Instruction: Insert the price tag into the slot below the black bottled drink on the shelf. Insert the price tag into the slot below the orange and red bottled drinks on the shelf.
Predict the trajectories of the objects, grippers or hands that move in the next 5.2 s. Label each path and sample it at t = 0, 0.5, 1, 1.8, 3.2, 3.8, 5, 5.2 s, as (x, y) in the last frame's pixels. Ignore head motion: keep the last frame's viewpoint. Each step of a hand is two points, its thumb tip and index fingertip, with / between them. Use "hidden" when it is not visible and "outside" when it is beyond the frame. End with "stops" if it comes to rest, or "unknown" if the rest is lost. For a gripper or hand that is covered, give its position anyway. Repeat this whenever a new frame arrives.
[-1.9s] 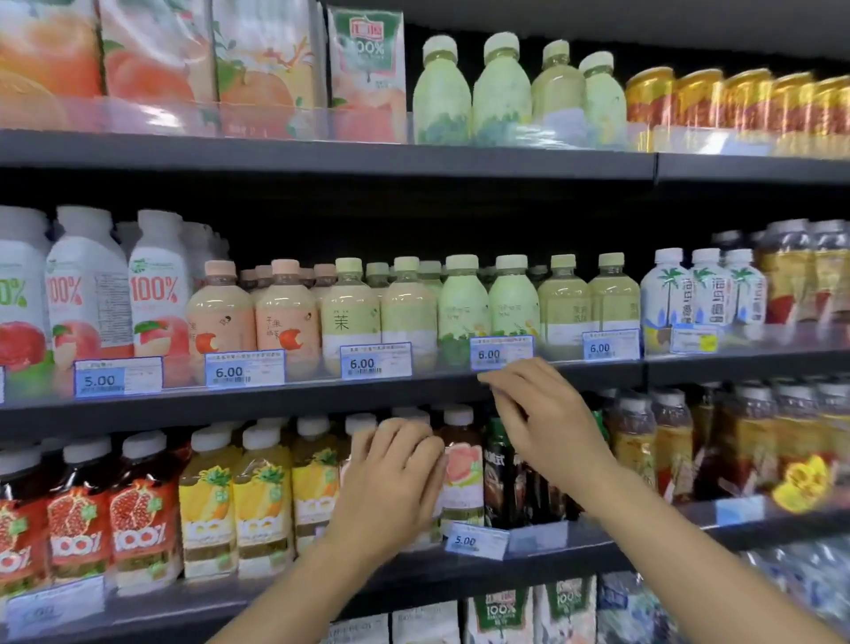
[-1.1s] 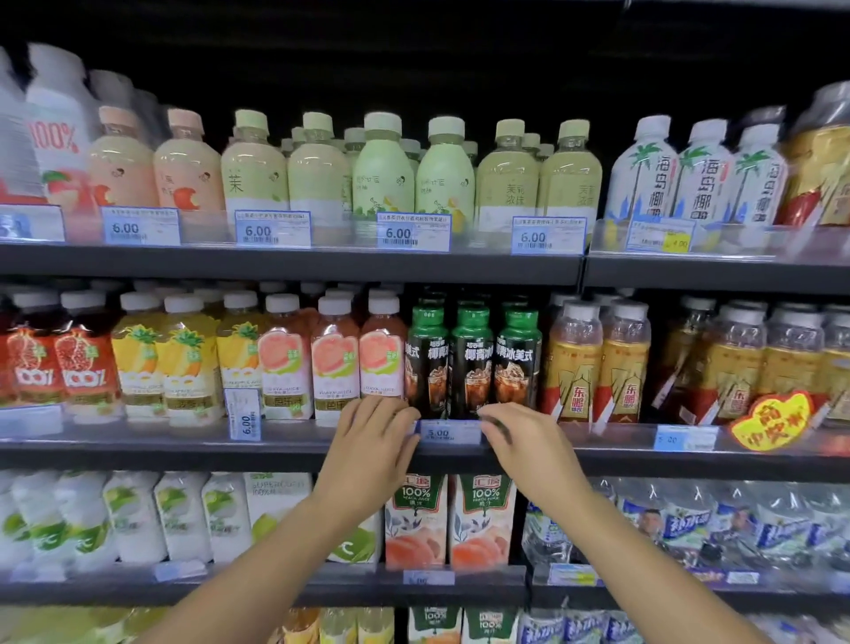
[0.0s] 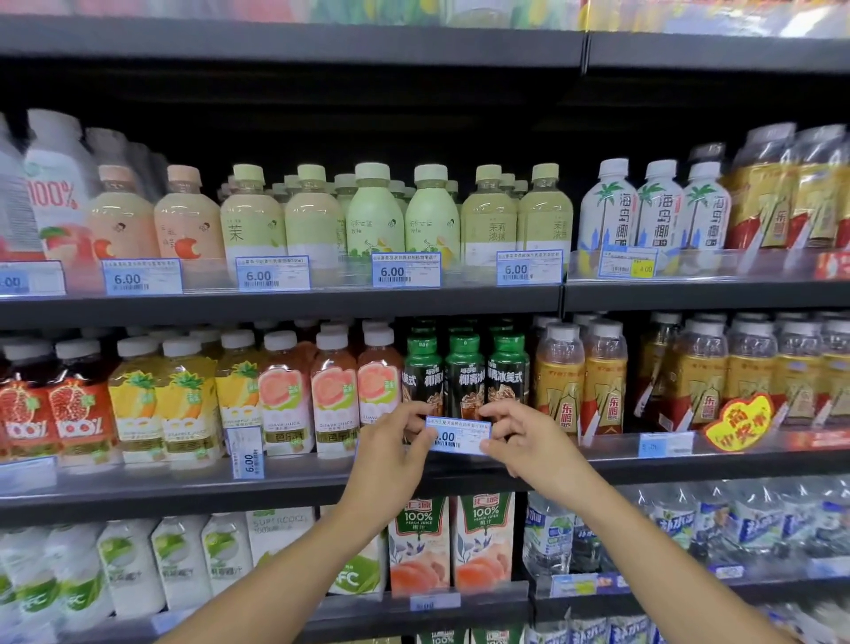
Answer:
blue and white 5.00 price tag: (458, 437) (444, 436) (441, 436) (286, 476) outside outside outside outside
left hand: (432, 428)/(431, 409) (420, 429)/(420, 411) (417, 431)/(419, 413) (258, 478)/(258, 460) outside outside outside outside
right hand: (481, 442)/(477, 412) (469, 440)/(464, 412) (455, 439)/(449, 415) (300, 469)/(290, 456) outside outside outside outside

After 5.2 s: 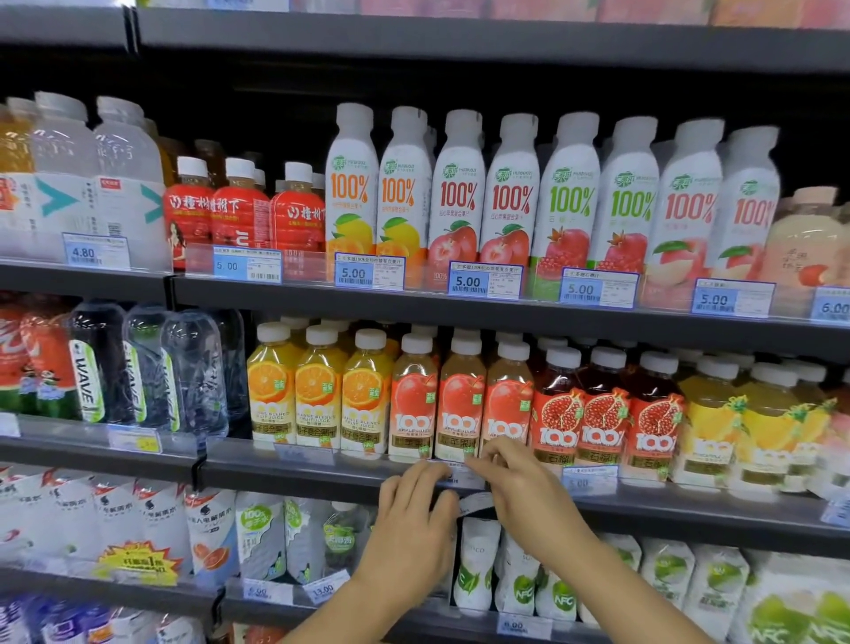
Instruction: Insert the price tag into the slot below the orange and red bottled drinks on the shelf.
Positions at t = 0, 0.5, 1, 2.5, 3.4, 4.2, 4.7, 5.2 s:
blue and white 5.00 price tag: (474, 502) (456, 488) (443, 488) (376, 496) (332, 447) (304, 425) (299, 454) (304, 456)
blue and white 5.00 price tag: (305, 455) (305, 455) (305, 455) hidden hidden (297, 473) (289, 472) (297, 462)
left hand: (440, 517)/(445, 512) (437, 477)/(436, 476) (418, 477)/(420, 471) (314, 475)/(313, 450) (275, 432)/(286, 437) (267, 492)/(271, 481) (264, 480)/(271, 470) (284, 459)/(280, 454)
right hand: (491, 486)/(466, 462) (480, 489)/(472, 466) (465, 487)/(458, 465) (406, 491)/(396, 480) (365, 456)/(358, 448) (332, 438)/(322, 439) (339, 477)/(320, 452) (315, 464)/(304, 440)

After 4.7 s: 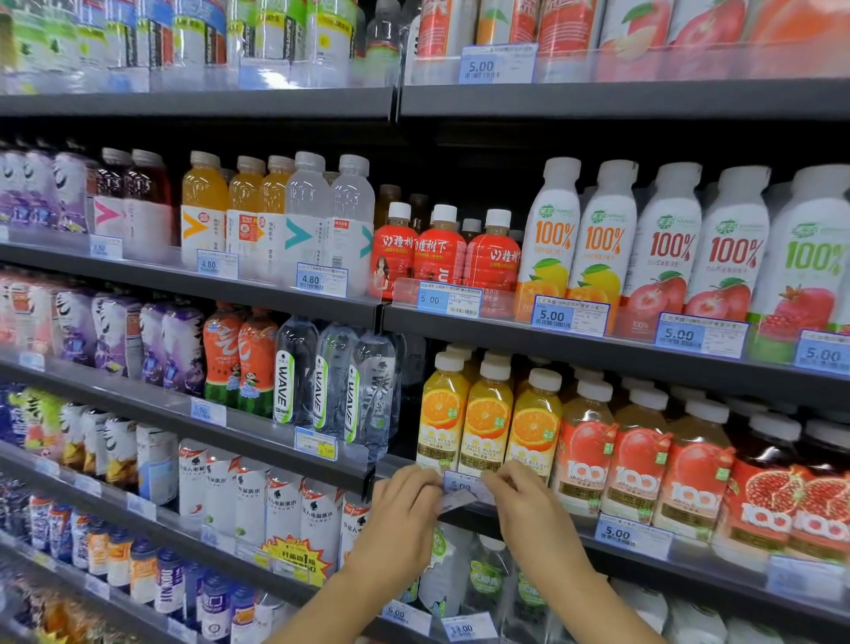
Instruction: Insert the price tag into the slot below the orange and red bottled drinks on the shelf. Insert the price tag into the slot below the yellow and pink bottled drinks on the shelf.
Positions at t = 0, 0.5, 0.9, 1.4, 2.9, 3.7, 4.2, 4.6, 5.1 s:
blue and white 5.00 price tag: (456, 501) (476, 494) (510, 497) (676, 537) outside outside outside stops
left hand: (435, 504)/(441, 496) (464, 488)/(458, 482) (494, 493)/(489, 482) (629, 513)/(632, 509) outside outside outside outside outside
right hand: (502, 515)/(487, 486) (497, 499)/(490, 474) (529, 504)/(523, 478) (698, 546)/(694, 523) outside outside outside outside outside

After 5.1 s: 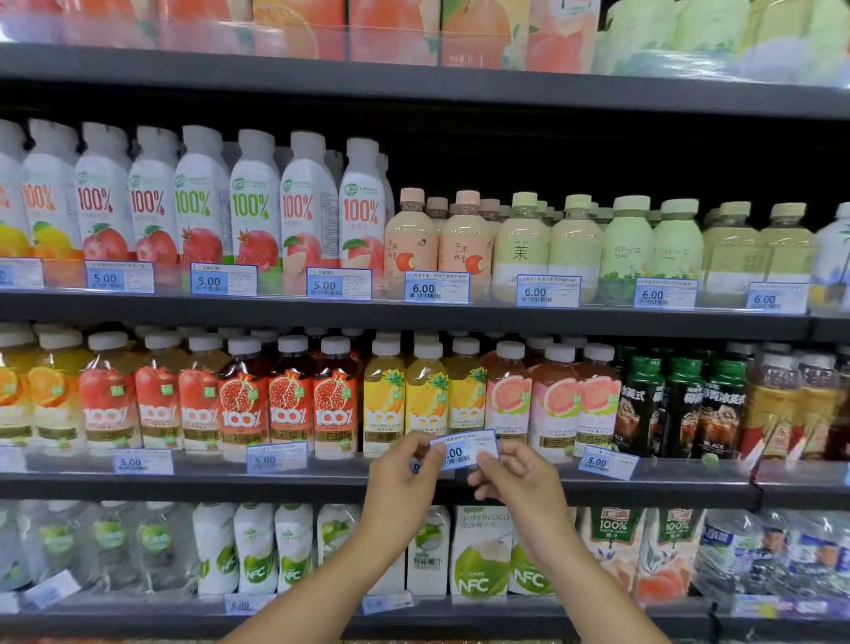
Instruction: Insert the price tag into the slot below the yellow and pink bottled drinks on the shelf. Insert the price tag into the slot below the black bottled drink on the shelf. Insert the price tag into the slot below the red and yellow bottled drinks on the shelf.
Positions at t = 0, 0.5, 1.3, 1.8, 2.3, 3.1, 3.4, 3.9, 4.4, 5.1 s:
blue and white 6.00 price tag: (464, 449) (461, 461) (545, 483) (697, 446) (700, 446) (690, 471) stops
blue and white 5.00 price tag: (608, 462) (608, 462) (608, 462) (608, 462) (608, 462) (608, 462) (614, 465) (600, 466) (485, 465) (315, 464)
left hand: (442, 446)/(446, 458) (438, 450)/(440, 461) (526, 469)/(529, 479) (673, 516)/(665, 472) (676, 503)/(664, 470) (670, 518)/(669, 478) (612, 487)/(609, 461) (584, 462)/(586, 461) (441, 471)/(443, 468) (255, 471)/(245, 453)
right hand: (481, 457)/(480, 452) (480, 456)/(485, 439) (560, 477)/(551, 473) (720, 458)/(715, 451) (717, 453)/(708, 442) (711, 474)/(693, 453) (675, 472)/(661, 456) (625, 474)/(615, 461) (478, 469)/(474, 462) (332, 470)/(328, 462)

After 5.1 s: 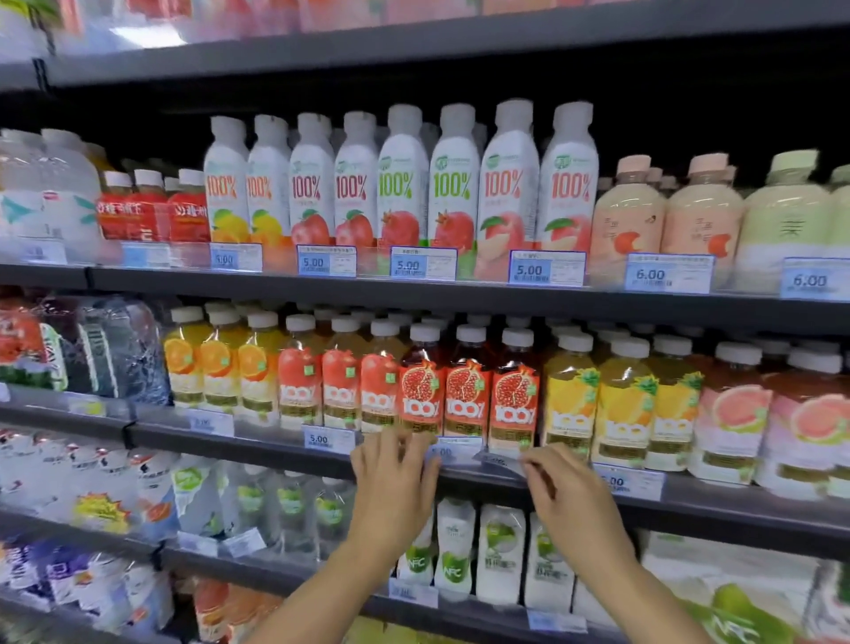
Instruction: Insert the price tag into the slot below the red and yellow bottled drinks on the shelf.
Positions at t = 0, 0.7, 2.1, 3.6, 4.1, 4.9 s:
blue and white 5.00 price tag: (502, 463) (499, 454) (459, 430) (459, 457) stops
blue and white 5.00 price tag: (454, 451) (465, 457) (464, 483) (811, 462) (803, 476) (800, 477)
left hand: (437, 463)/(427, 443) (434, 452)/(442, 445) (430, 500)/(430, 492) (777, 558)/(775, 509) (771, 546)/(764, 498) (767, 524)/(766, 502)
right hand: (525, 473)/(518, 463) (520, 470)/(511, 457) (483, 439)/(473, 433) outside/(849, 468) outside/(840, 473) outside/(844, 473)

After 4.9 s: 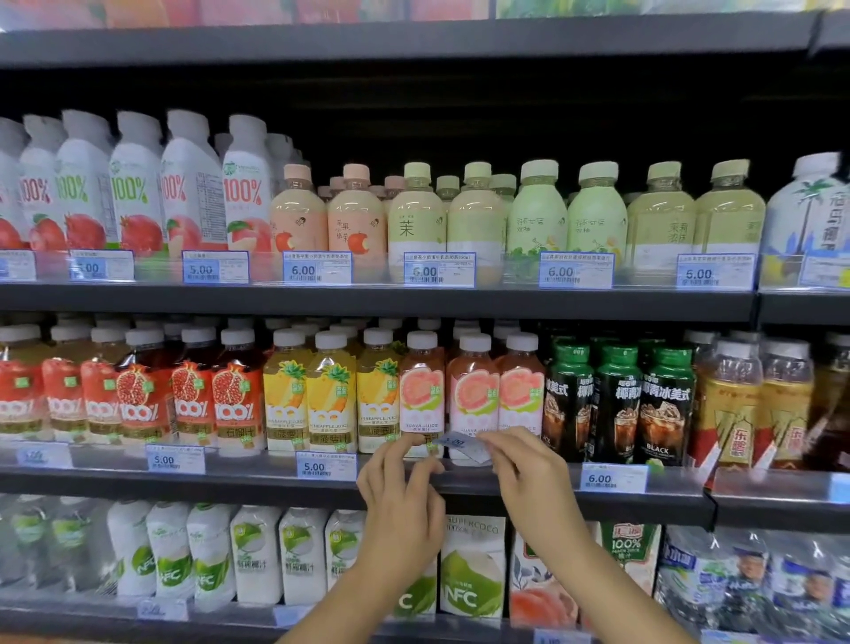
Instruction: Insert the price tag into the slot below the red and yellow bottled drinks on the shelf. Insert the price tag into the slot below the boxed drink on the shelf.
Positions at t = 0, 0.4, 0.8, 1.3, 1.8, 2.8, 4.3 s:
blue and white 5.00 price tag: (465, 446) (470, 474) stops
blue and white 6.00 price tag: (562, 637) (562, 637) (562, 637) (562, 637) (562, 637) (558, 613) (470, 616)
left hand: (429, 490)/(438, 472) (428, 499)/(436, 474) (428, 499)/(434, 466) (450, 565)/(454, 551) outside/(499, 626) (507, 632)/(509, 614) (443, 610)/(448, 627)
right hand: (493, 452)/(474, 437) (492, 480)/(481, 461) (514, 502)/(485, 458) (555, 541)/(538, 512) (607, 632)/(600, 643) (575, 602)/(557, 591) (492, 606)/(482, 591)

